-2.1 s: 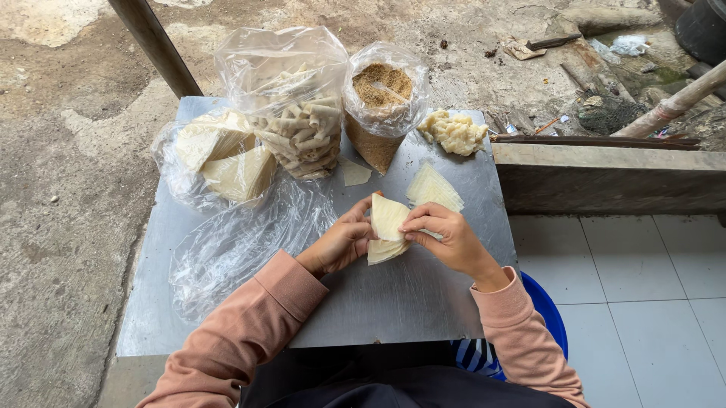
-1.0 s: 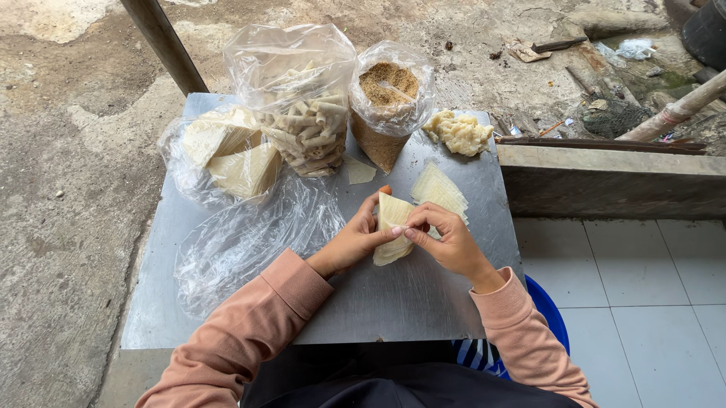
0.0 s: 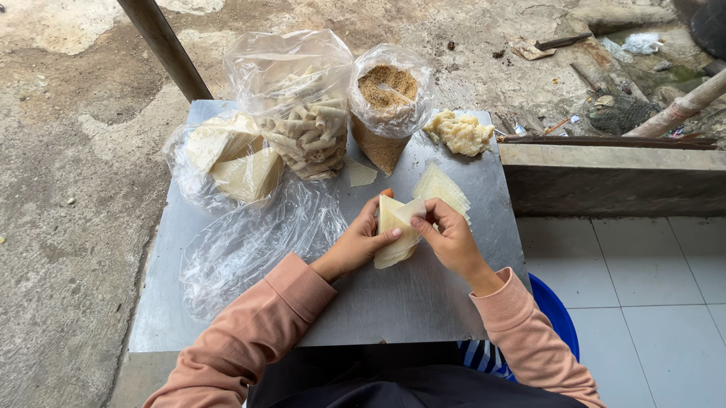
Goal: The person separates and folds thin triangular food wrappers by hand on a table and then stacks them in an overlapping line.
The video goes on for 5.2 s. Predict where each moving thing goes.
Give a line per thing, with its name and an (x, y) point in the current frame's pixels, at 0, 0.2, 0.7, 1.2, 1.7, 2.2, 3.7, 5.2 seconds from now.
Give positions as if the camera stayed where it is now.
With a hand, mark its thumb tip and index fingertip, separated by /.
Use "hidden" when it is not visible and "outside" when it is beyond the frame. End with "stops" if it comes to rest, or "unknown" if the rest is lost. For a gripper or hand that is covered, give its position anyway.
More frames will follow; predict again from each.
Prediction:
thin triangular wrapper: (406, 214) (402, 216) (436, 194) (442, 219) (443, 213) (450, 215) hidden hidden
thin triangular wrapper: hidden hidden hidden hidden hidden (409, 229) (441, 224) (450, 226)
left hand: (400, 230)/(390, 192) (399, 231)/(391, 193) (394, 227)/(386, 190) (390, 226)/(380, 190) (387, 222)/(381, 190) (377, 208)/(393, 198) (395, 228)/(389, 194) (400, 237)/(395, 203)
right hand: (413, 221)/(411, 218) (408, 228)/(408, 223) (452, 194)/(447, 190) (445, 234)/(440, 227) (433, 241)/(433, 232) (408, 253)/(406, 245) (447, 237)/(440, 229) (411, 247)/(409, 246)

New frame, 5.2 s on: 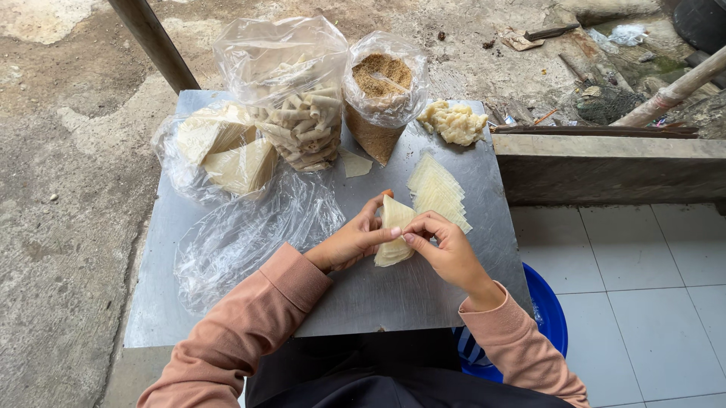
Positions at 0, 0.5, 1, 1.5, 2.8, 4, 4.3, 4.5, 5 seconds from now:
thin triangular wrapper: (397, 219) (398, 222) (462, 200) (480, 210) (441, 216) (449, 219) (449, 219) hidden hidden
thin triangular wrapper: hidden hidden hidden hidden hidden (404, 224) (399, 227) (444, 214) (454, 228)
left hand: (395, 228)/(389, 194) (400, 242)/(392, 191) (393, 224)/(387, 189) (390, 223)/(383, 188) (389, 221)/(382, 186) (399, 241)/(393, 194) (397, 240)/(394, 194) (397, 237)/(395, 196) (396, 232)/(391, 192)
right hand: (406, 238)/(404, 237) (406, 232)/(408, 233) (472, 194)/(469, 190) (491, 200)/(490, 196) (443, 237)/(435, 231) (409, 236)/(409, 232) (404, 242)/(403, 236) (448, 208)/(445, 206) (460, 239)/(451, 232)

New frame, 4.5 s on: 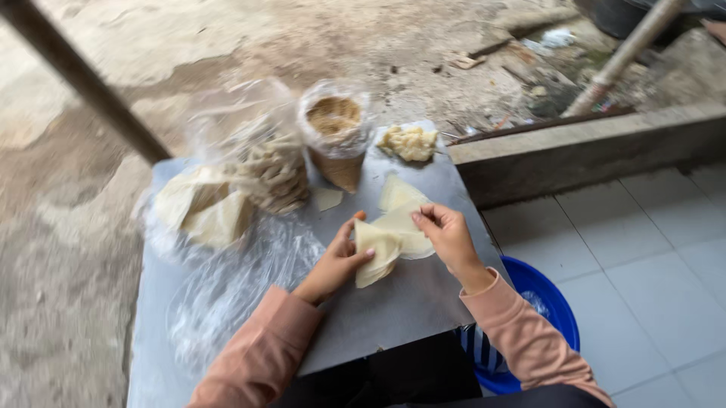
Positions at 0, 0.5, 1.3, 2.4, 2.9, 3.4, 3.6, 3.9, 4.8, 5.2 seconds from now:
stack of triangular wrappers: (375, 252) (368, 248) (381, 254) (362, 246) (364, 247) (369, 246) (368, 246) (367, 248) (369, 252) (371, 256)
thin triangular wrapper: (403, 220) (414, 231) (418, 249) (401, 233) (406, 233) (408, 231) (408, 231) (408, 231) (408, 231) hidden
left hand: (368, 251)/(359, 214) (366, 247)/(355, 212) (378, 253)/(370, 215) (359, 247)/(348, 210) (360, 248)/(348, 212) (352, 262)/(350, 213) (353, 261)/(349, 213) (354, 260)/(352, 214) (364, 258)/(357, 217) (362, 253)/(360, 218)
right hand: (408, 214)/(406, 214) (425, 240)/(416, 236) (430, 264)/(423, 258) (412, 253)/(403, 247) (411, 253)/(403, 245) (398, 269)/(400, 245) (383, 273)/(380, 252) (377, 265)/(372, 252) (375, 265)/(374, 261) (380, 245)/(380, 229)

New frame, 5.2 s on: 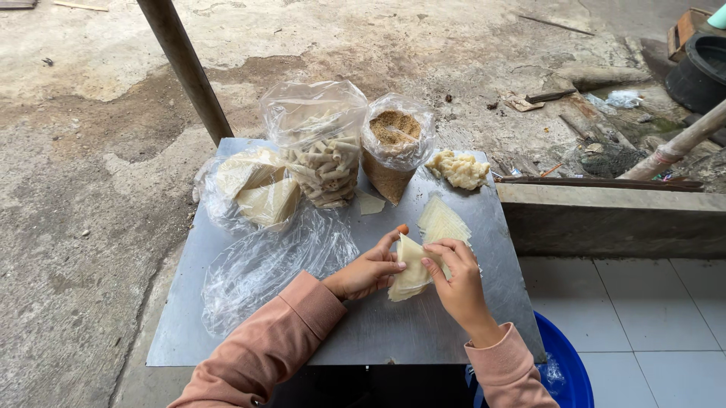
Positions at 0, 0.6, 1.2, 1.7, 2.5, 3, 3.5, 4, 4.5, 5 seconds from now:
stack of triangular wrappers: (410, 269) (411, 270) (411, 273) (411, 272) (412, 273) (403, 263) (398, 242) (400, 246) (400, 254) (415, 270)
thin triangular wrapper: (413, 260) (415, 261) (415, 264) (415, 263) (417, 265) (435, 260) (443, 264) (451, 271) (444, 267) (452, 279)
left hand: (402, 263)/(406, 230) (404, 267)/(407, 229) (407, 270)/(409, 230) (406, 270)/(407, 230) (406, 271)/(408, 231) (398, 250)/(399, 223) (388, 238)/(379, 207) (390, 241)/(379, 210) (397, 252)/(394, 213) (408, 259)/(408, 222)
right hand: (424, 259)/(427, 244) (425, 261)/(428, 247) (426, 265)/(430, 256) (425, 265)/(429, 260) (429, 262)/(428, 251) (452, 251)/(454, 248) (458, 253)/(456, 249) (464, 260)/(464, 258) (463, 251)/(467, 244) (444, 255)/(449, 252)

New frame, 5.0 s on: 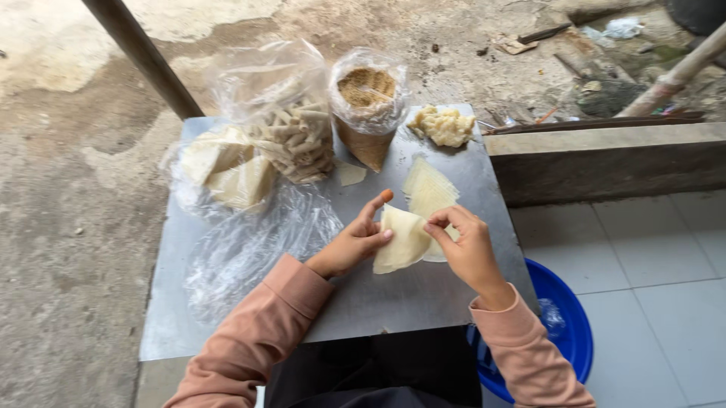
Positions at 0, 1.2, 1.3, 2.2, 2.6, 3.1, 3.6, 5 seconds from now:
thin triangular wrapper: (406, 230) (438, 240) (438, 240) hidden hidden hidden hidden hidden
thin triangular wrapper: hidden hidden hidden (405, 231) (394, 227) (396, 224) (446, 202) (441, 240)
left hand: (390, 232)/(389, 193) (386, 232)/(385, 192) (391, 236)/(392, 195) (392, 234)/(393, 195) (379, 219)/(382, 195) (384, 238)/(380, 195) (383, 230)/(376, 193) (384, 226)/(375, 193)
right hand: (427, 225)/(432, 221) (453, 226)/(460, 213) (438, 227)/(442, 210) (414, 224)/(416, 214) (395, 261)/(398, 245) (398, 241)/(402, 235) (463, 198)/(456, 194) (434, 266)/(432, 253)

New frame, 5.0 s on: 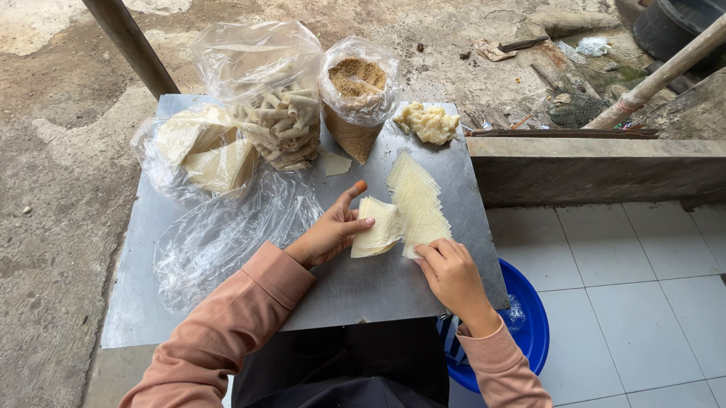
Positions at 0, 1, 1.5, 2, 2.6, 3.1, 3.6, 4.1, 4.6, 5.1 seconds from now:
stack of triangular wrappers: (377, 227) (375, 242) (376, 238) (375, 234) (375, 236) (381, 241) (382, 240) (384, 245) (379, 237) (378, 238)
thin triangular wrapper: hidden (397, 230) (422, 217) (426, 245) (424, 245) (448, 244) (448, 244) hidden hidden hidden
thin triangular wrapper: hidden hidden hidden hidden hidden (385, 232) (387, 231) (408, 229) (427, 252) (426, 253)
left hand: (371, 219)/(362, 186) (383, 239)/(376, 191) (382, 232)/(375, 191) (379, 227)/(369, 188) (378, 226)/(369, 190) (374, 228)/(375, 202) (374, 240)/(375, 201) (384, 236)/(378, 197) (378, 229)/(368, 193) (377, 229)/(367, 193)
right hand: (418, 261)/(417, 248) (410, 229)/(404, 228) (441, 219)/(435, 210) (442, 250)/(429, 238) (420, 263)/(420, 245) (382, 254)/(385, 241) (389, 241)/(391, 235) (415, 226)/(411, 223) (445, 246)/(437, 238) (435, 264)/(428, 255)

